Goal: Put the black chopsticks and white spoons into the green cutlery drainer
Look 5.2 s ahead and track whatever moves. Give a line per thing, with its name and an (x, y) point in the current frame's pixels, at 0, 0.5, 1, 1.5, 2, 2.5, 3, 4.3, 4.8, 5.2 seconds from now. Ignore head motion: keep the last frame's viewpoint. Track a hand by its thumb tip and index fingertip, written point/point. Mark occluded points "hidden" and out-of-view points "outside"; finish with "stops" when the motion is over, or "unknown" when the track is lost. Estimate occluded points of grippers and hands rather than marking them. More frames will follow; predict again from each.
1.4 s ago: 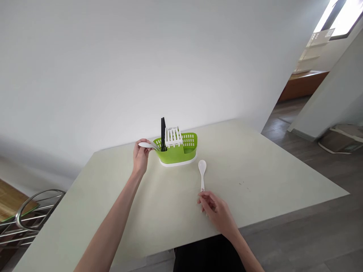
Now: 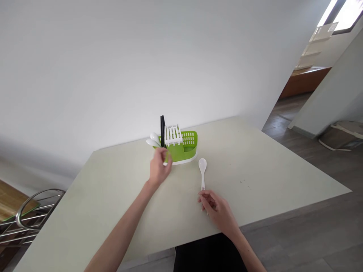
white plastic spoon: (203, 172) (203, 172) (179, 171) (138, 147) (151, 146) (151, 147) (153, 148) hidden hidden hidden
green cutlery drainer: (178, 149) (178, 149) (178, 149) (178, 149) (178, 149) (178, 149) (178, 149) (204, 136) (207, 134) (207, 134)
left hand: (170, 156)/(167, 152) (206, 170)/(198, 166) (182, 165)/(181, 171) (142, 138)/(142, 142) (160, 142)/(157, 142) (156, 144)/(150, 142) (141, 162)/(140, 165) (139, 172)/(140, 174) stops
right hand: (202, 198)/(199, 198) (202, 197)/(199, 197) (202, 197)/(199, 198) (202, 198)/(198, 199) (202, 198)/(198, 199) (202, 198)/(198, 198) (199, 193)/(196, 190) (213, 143)/(217, 137) (204, 151)/(214, 143) (184, 164)/(183, 165)

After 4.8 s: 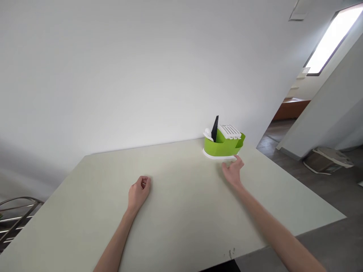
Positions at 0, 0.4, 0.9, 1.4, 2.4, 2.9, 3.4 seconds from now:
right hand: (222, 163)/(231, 155) (204, 174)/(201, 175) (206, 175)/(203, 175) (206, 175)/(203, 176) (205, 175)/(203, 176) (217, 167)/(224, 157) (234, 158)/(239, 143)

